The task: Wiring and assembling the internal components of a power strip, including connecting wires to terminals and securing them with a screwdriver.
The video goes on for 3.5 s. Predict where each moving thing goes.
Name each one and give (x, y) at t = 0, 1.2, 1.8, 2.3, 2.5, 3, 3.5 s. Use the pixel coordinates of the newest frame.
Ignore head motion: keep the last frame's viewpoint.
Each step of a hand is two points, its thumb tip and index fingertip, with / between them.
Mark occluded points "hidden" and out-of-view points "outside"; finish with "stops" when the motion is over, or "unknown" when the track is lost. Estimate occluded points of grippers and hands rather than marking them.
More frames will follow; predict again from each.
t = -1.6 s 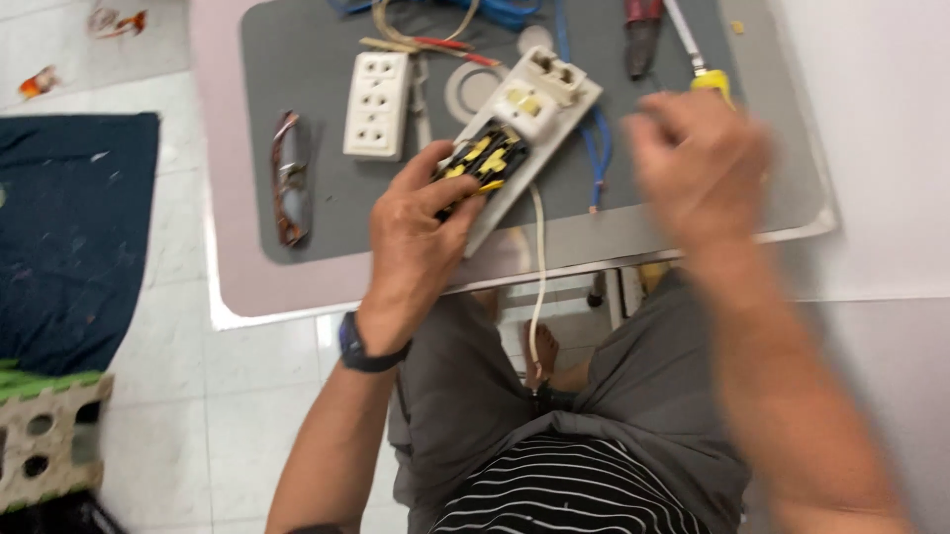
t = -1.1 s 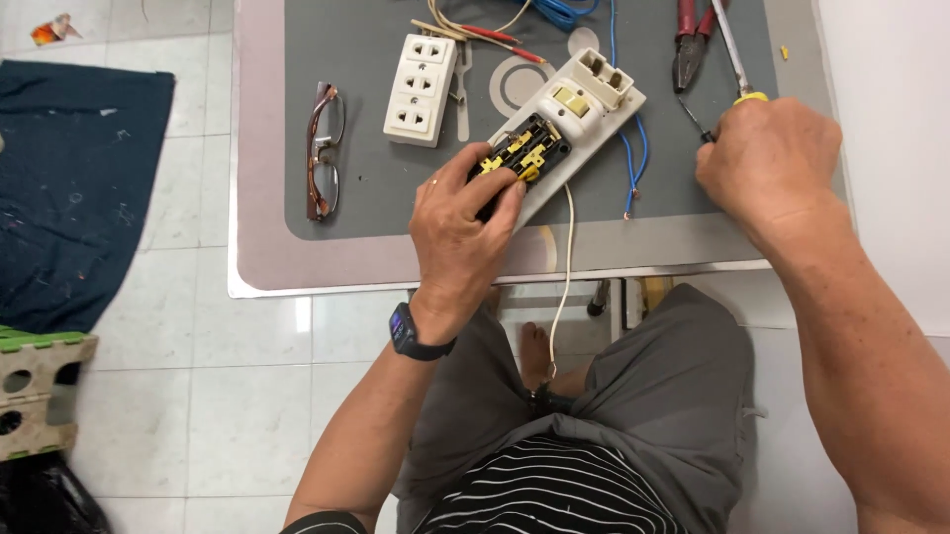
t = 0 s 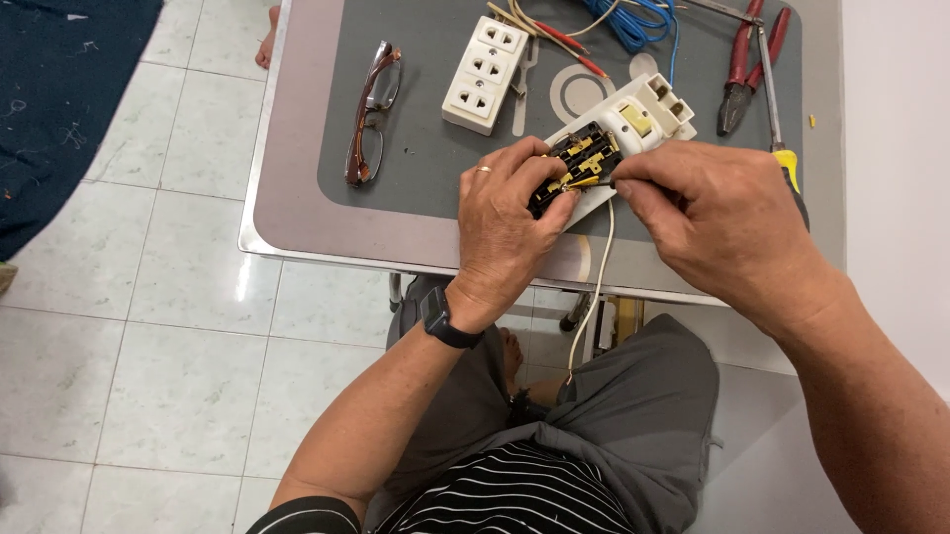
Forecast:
white power strip board with switch and black socket block: (609, 142) (588, 145) (651, 110) (670, 112) (670, 113) (661, 104) (566, 193)
left hand: (568, 194)/(563, 175) (567, 194)/(561, 183) (580, 191)/(568, 179) (586, 189)/(573, 179) (589, 190)/(574, 179) (582, 187)/(570, 179) (581, 196)/(569, 184)
right hand: (625, 180)/(618, 175) (577, 144)/(639, 151) (601, 168)/(595, 157) (601, 154)/(617, 166) (601, 150)/(604, 158) (598, 162)/(605, 152) (591, 136)/(617, 163)

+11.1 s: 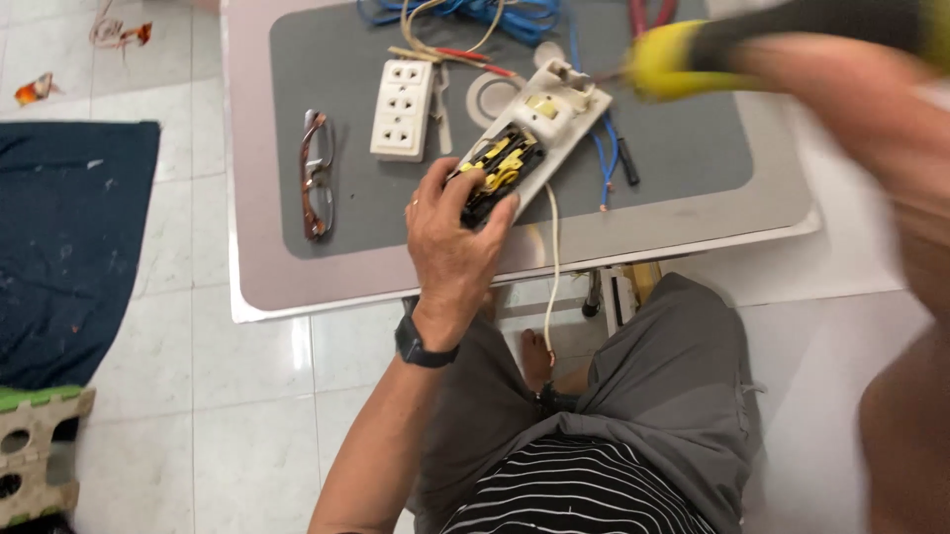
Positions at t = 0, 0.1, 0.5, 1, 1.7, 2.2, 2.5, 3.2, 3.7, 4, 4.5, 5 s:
white power strip board with switch and black socket block: (522, 142) (527, 141) (517, 142) (511, 115) (508, 122) (505, 125) (513, 122) (513, 132) (501, 127) stops
large yellow and black screwdriver: hidden hidden (755, 133) (737, 128) stops
left hand: (513, 199)/(481, 173) (524, 210)/(472, 153) (507, 217)/(464, 130) (496, 187)/(475, 135) (506, 211)/(463, 138) (495, 210)/(451, 138) (497, 210)/(462, 138) (522, 234)/(478, 138) (504, 225)/(469, 143) (525, 222)/(452, 124) (498, 225)/(497, 144) (514, 224)/(487, 147)

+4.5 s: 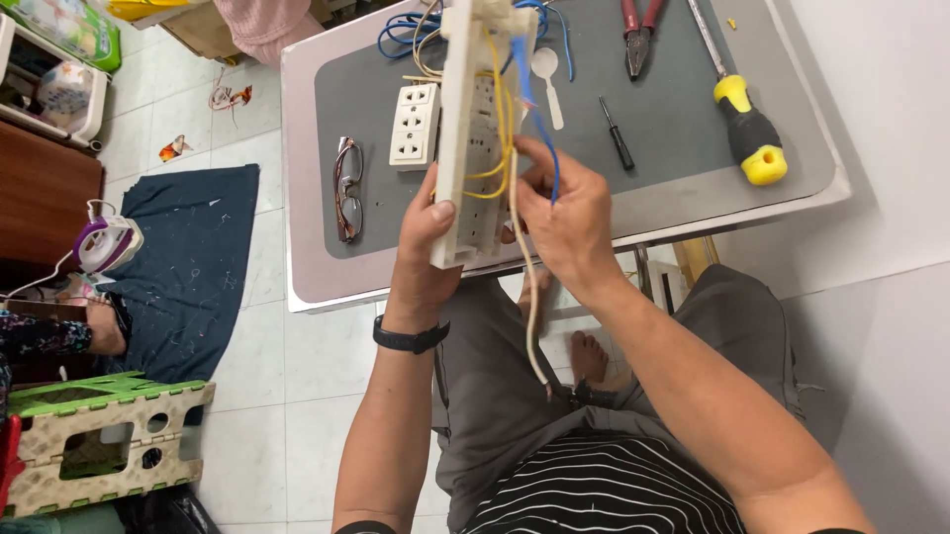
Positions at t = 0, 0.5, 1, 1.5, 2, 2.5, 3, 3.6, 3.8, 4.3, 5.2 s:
white power strip board with switch and black socket block: (475, 131) (479, 124) (508, 128) (519, 147) (528, 146) stops
white three-outlet socket cover: (414, 126) (414, 126) (414, 126) (414, 126) (414, 126) (414, 126) (414, 126) (397, 160) (399, 154) (396, 170) (396, 170)
small metal screw: hidden hidden hidden hidden hidden hidden hidden (446, 124) (446, 124) (473, 158) (542, 246)
left hand: (457, 209)/(468, 143) (475, 208)/(464, 147) (524, 201)/(460, 140) (534, 223)/(482, 184) (511, 219)/(476, 190) (491, 220)/(488, 185) (448, 158)/(432, 143) (422, 185)/(374, 142) (425, 169)/(406, 148) (428, 131)/(430, 152) (537, 241)/(536, 238)
right hand: (502, 179)/(506, 154) (515, 160)/(513, 169) (666, 93)/(664, 69) (543, 169)/(552, 142) (542, 170)/(535, 160) (505, 213)/(521, 140) (532, 209)/(548, 153) (542, 207)/(548, 170) (543, 203)/(549, 171) unknown

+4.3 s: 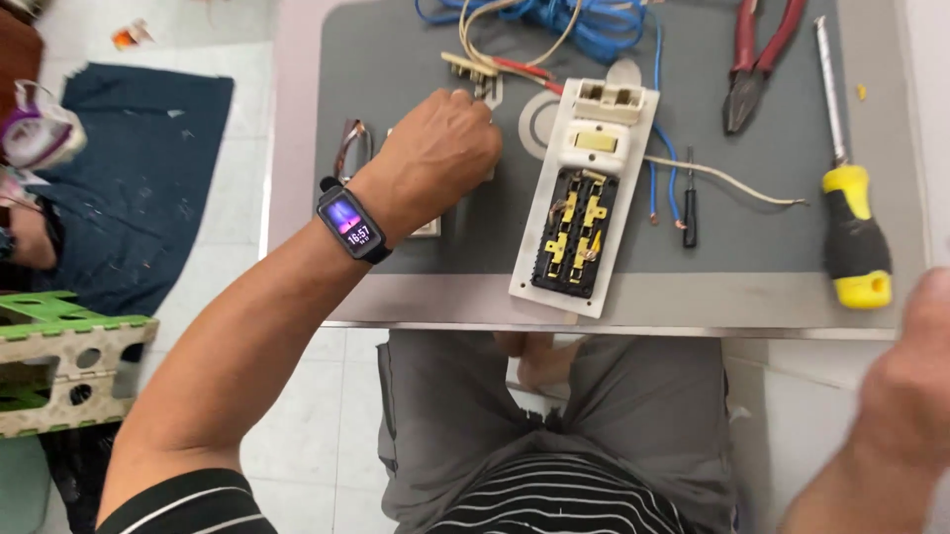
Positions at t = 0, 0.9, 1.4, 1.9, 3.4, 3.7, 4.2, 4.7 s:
white power strip board with switch and black socket block: (585, 197) (585, 197) (585, 197) (585, 197) (559, 182) (564, 188) (567, 187) (563, 175)
small metal screw: (519, 198) (597, 357) hidden hidden hidden hidden hidden hidden
left hand: (461, 134)/(459, 163) (595, 355)/(592, 348) (515, 252)/(535, 226) (508, 244)/(530, 217) (495, 231)/(521, 206) (495, 244)/(526, 217) (499, 257)/(531, 226) (498, 252)/(529, 225)

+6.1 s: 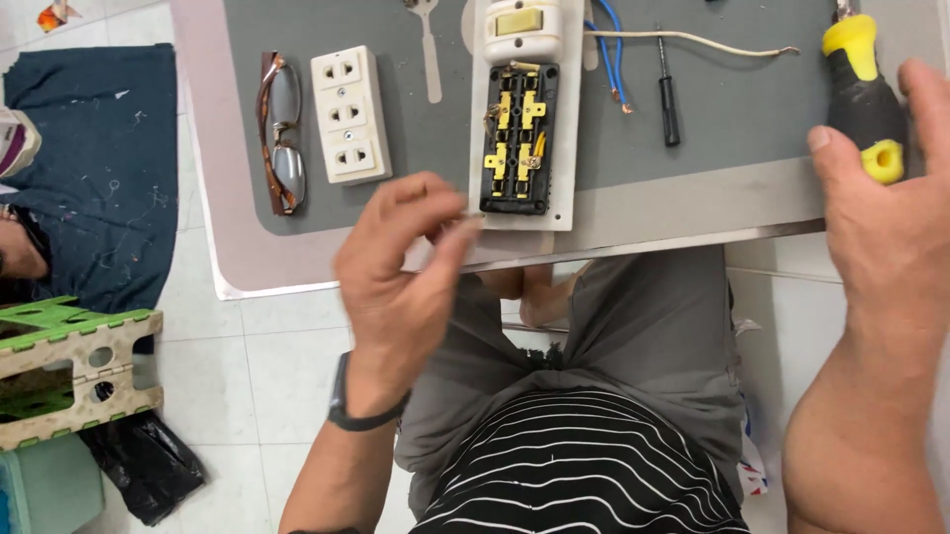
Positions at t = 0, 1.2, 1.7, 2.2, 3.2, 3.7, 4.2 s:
white power strip board with switch and black socket block: (524, 96) (551, 101) (534, 102) (533, 110) (518, 111) (515, 106) (513, 101)
large yellow and black screwdriver: (855, 59) (874, 88) (919, 214) outside (639, 235) (685, 203) (772, 143)
small metal screw: (472, 217) hidden (539, 215) stops
left hand: (474, 220)/(466, 204) (555, 221)/(558, 209) (547, 204)/(505, 158) (512, 185)/(469, 119) (538, 153)/(485, 93) (548, 142)/(471, 80) (547, 143)/(468, 84)
right hand: (829, 135)/(911, 69) (831, 130)/(941, 64) outside (791, 281)/(835, 218) (600, 236)/(598, 180) unknown

